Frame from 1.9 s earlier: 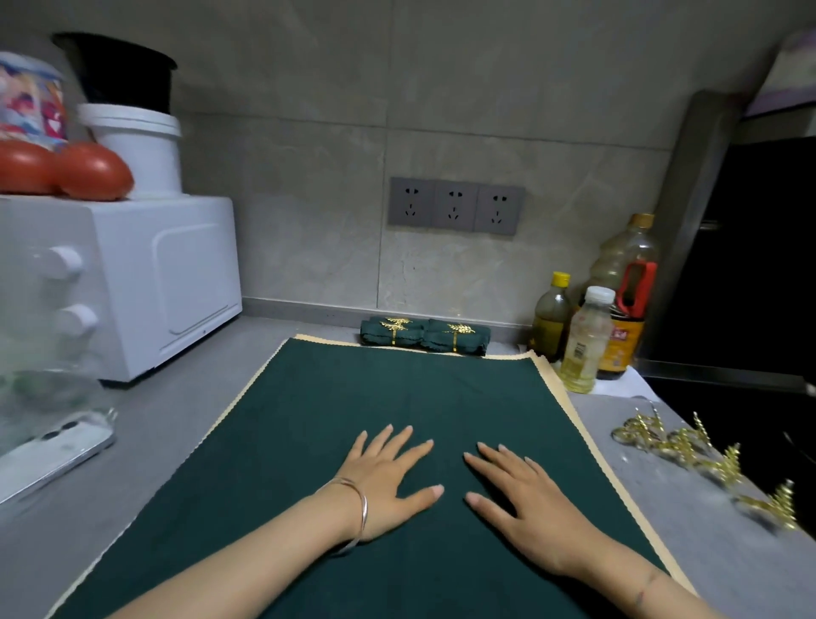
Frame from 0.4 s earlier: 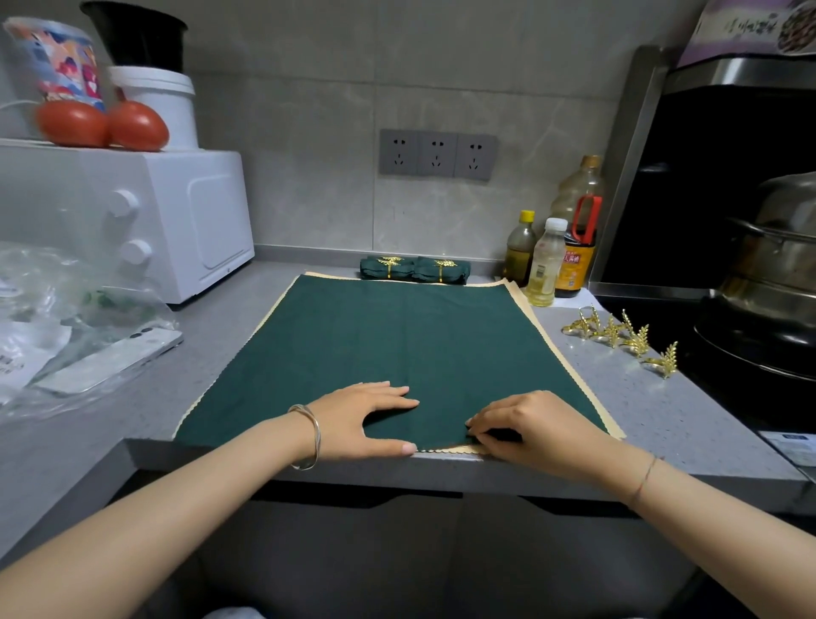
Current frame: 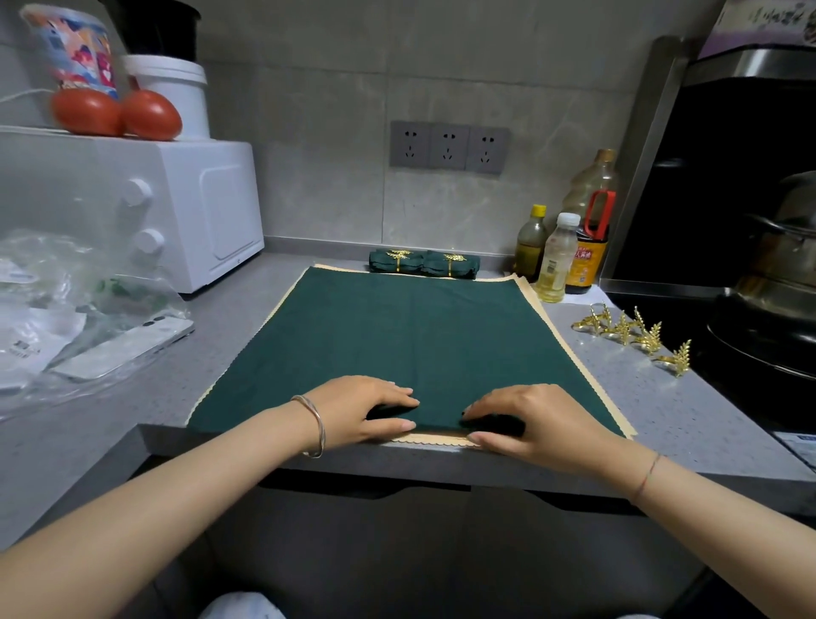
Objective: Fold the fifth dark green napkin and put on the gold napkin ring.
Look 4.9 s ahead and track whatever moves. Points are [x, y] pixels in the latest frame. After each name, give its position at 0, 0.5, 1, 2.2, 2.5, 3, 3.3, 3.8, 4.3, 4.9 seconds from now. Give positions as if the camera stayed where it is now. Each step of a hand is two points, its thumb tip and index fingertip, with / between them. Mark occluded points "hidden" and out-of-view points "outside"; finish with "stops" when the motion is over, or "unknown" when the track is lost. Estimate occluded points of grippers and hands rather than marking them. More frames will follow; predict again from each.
dark green cloth napkin: [408, 342] [415, 322] [440, 345] [427, 348] [429, 336] [426, 326] [425, 331] [425, 331] [424, 324] [425, 323]
left hand: [413, 424]/[422, 398] [335, 358]/[309, 371] [342, 345]/[326, 353] [356, 288]/[349, 282] [410, 303]/[407, 285] [418, 335]/[413, 314] [394, 335]/[380, 312] [334, 328]/[309, 308] [365, 346]/[363, 319] [347, 333]/[358, 334]
right hand: [471, 432]/[462, 417] [524, 374]/[529, 394] [568, 358]/[580, 372] [489, 304]/[496, 299] [468, 297]/[471, 288] [427, 332]/[424, 315] [461, 337]/[464, 320] [530, 342]/[546, 327] [500, 360]/[486, 331] [523, 348]/[504, 345]

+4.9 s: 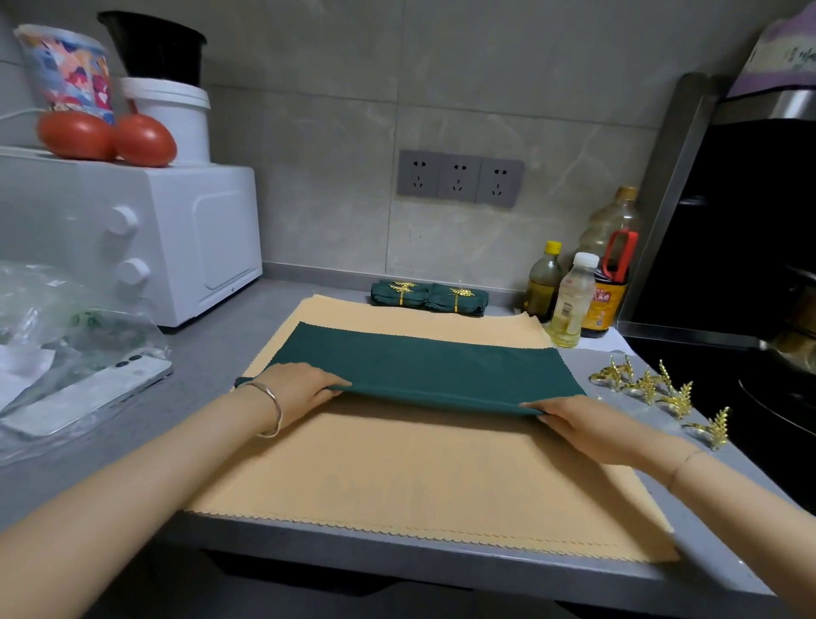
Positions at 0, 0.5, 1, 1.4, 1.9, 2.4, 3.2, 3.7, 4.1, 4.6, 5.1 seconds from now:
dark green cloth napkin: [427, 374] [443, 411] [437, 398] [433, 397] [441, 399] [451, 403] [444, 402] [419, 399] [415, 399] [430, 389] [416, 394]
left hand: [339, 385]/[352, 383] [344, 380]/[323, 387] [350, 366]/[337, 363] [407, 376]/[420, 354] [433, 380]/[434, 359] [446, 387]/[443, 363] [436, 383]/[432, 359] [380, 377]/[379, 352] [312, 365]/[308, 345] [411, 372]/[408, 366] [404, 367]/[391, 370]
right hand: [536, 410]/[514, 403] [551, 396]/[557, 413] [529, 383]/[531, 385] [528, 383]/[529, 381] [461, 374]/[457, 383] [487, 383]/[495, 367] [459, 382]/[459, 388] [444, 382]/[450, 362] [442, 382]/[448, 363] [416, 411]/[407, 391] [432, 422]/[413, 419]

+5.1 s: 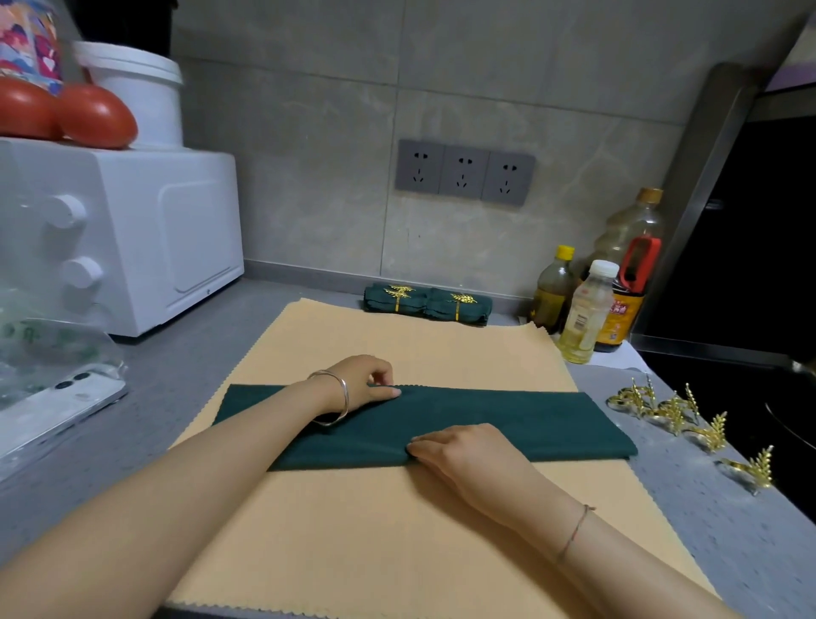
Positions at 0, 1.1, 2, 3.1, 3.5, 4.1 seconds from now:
dark green cloth napkin: [414, 421] [450, 465] [468, 390] stops
left hand: [400, 389]/[386, 393] [481, 462]/[505, 458] [427, 389]/[403, 403] [437, 410]/[421, 423] [440, 412]/[425, 408] [471, 455]/[461, 406]
right hand: [433, 460]/[411, 454] [479, 583]/[455, 567] [508, 365]/[502, 369] [511, 418]/[532, 444] [516, 420]/[532, 421] [509, 447]/[489, 411]

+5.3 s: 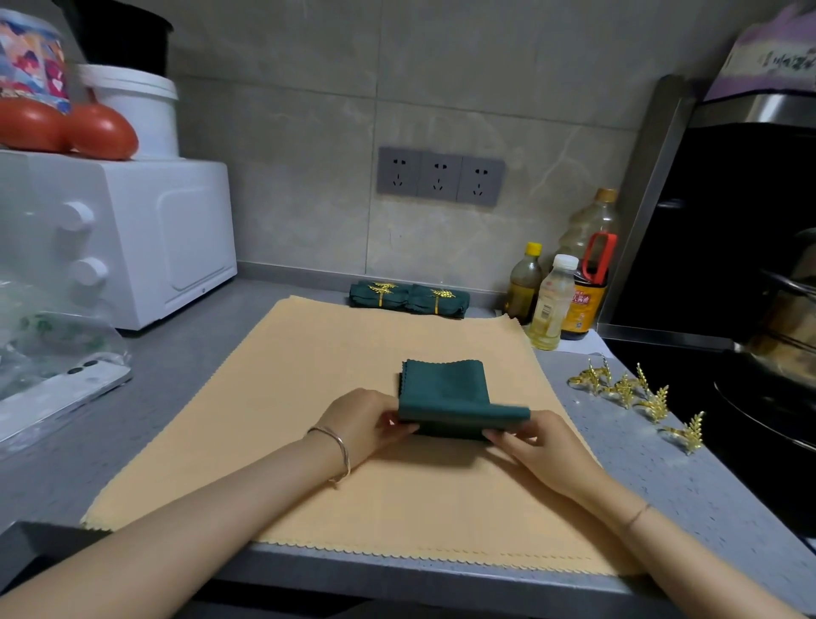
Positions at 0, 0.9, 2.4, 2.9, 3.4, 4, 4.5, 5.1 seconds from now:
dark green cloth napkin: [449, 400] [446, 401] [443, 397] [452, 429] [453, 416] stops
left hand: [404, 415]/[407, 414] [429, 365]/[430, 367] [415, 413]/[427, 392] [412, 440]/[437, 419] [418, 410]/[406, 421] [456, 398]/[458, 398] [454, 394]/[455, 395] [439, 409]/[444, 414]
right hand: [487, 433]/[475, 427] [469, 406]/[479, 362] [479, 413]/[457, 382] [499, 467]/[482, 443] [493, 418]/[495, 435] [486, 407]/[504, 435] [470, 421]/[462, 399] [470, 430]/[459, 411]

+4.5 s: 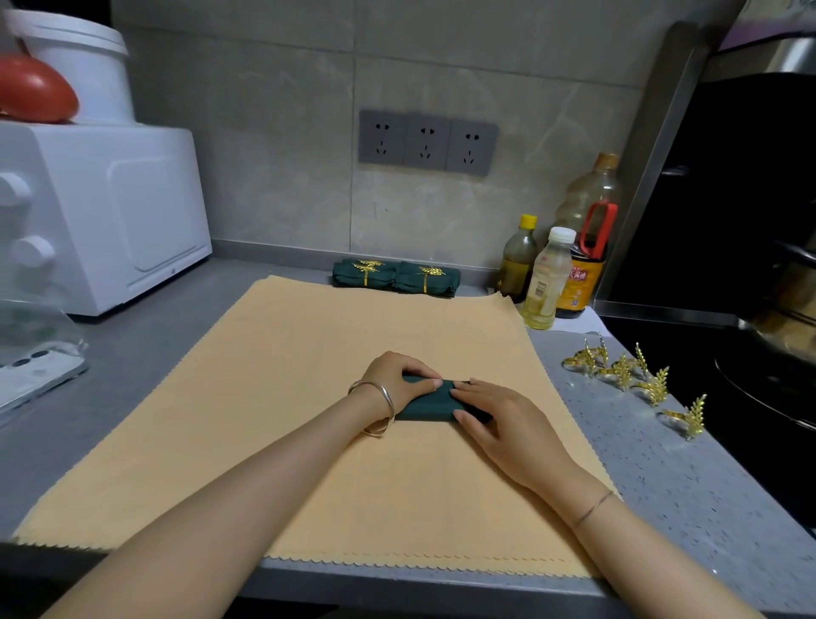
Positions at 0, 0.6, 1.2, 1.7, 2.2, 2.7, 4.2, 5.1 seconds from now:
dark green cloth napkin: [436, 401] [441, 398] [432, 412] [435, 406] [438, 402] [440, 400] [482, 364] [461, 355]
gold leaf napkin ring: [580, 361] [580, 361] [580, 361] [580, 361] [580, 361] [580, 361] [587, 359] [516, 362]
left hand: [440, 380]/[442, 381] [422, 397]/[428, 402] [394, 429]/[404, 423] [399, 396]/[401, 396] [420, 389]/[431, 379] [443, 388]/[447, 384] [496, 372]/[489, 362] [471, 364]/[467, 355]
right hand: [456, 410]/[449, 386] [457, 419]/[445, 398] [474, 438]/[466, 417] [481, 406]/[471, 405] [477, 396]/[468, 397] [469, 396]/[462, 383] [570, 356]/[589, 342] [499, 373]/[501, 349]

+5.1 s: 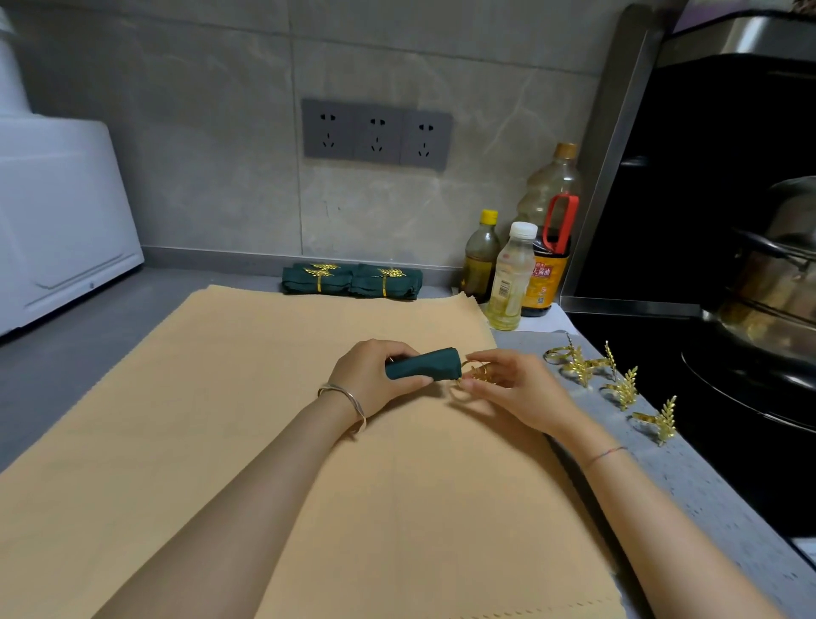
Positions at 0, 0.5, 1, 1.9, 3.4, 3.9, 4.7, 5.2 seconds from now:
dark green cloth napkin: [418, 368] [426, 380] [427, 383] [426, 391] [429, 388] [428, 370] [388, 242] [386, 256]
gold leaf napkin ring: [477, 374] [468, 377] [455, 380] [443, 390] [439, 383] [429, 365] [389, 240] [389, 252]
left hand: [429, 377]/[426, 367] [443, 391]/[442, 376] [439, 396]/[436, 382] [434, 405]/[435, 374] [418, 402]/[412, 379] [397, 360]/[385, 348] [378, 258]/[357, 230] [378, 290]/[352, 260]
right hand: [460, 385]/[463, 358] [448, 379]/[452, 368] [457, 400]/[450, 372] [454, 403]/[446, 383] [432, 400]/[432, 371] [465, 384]/[461, 366] [407, 264]/[402, 245] [408, 271]/[429, 251]

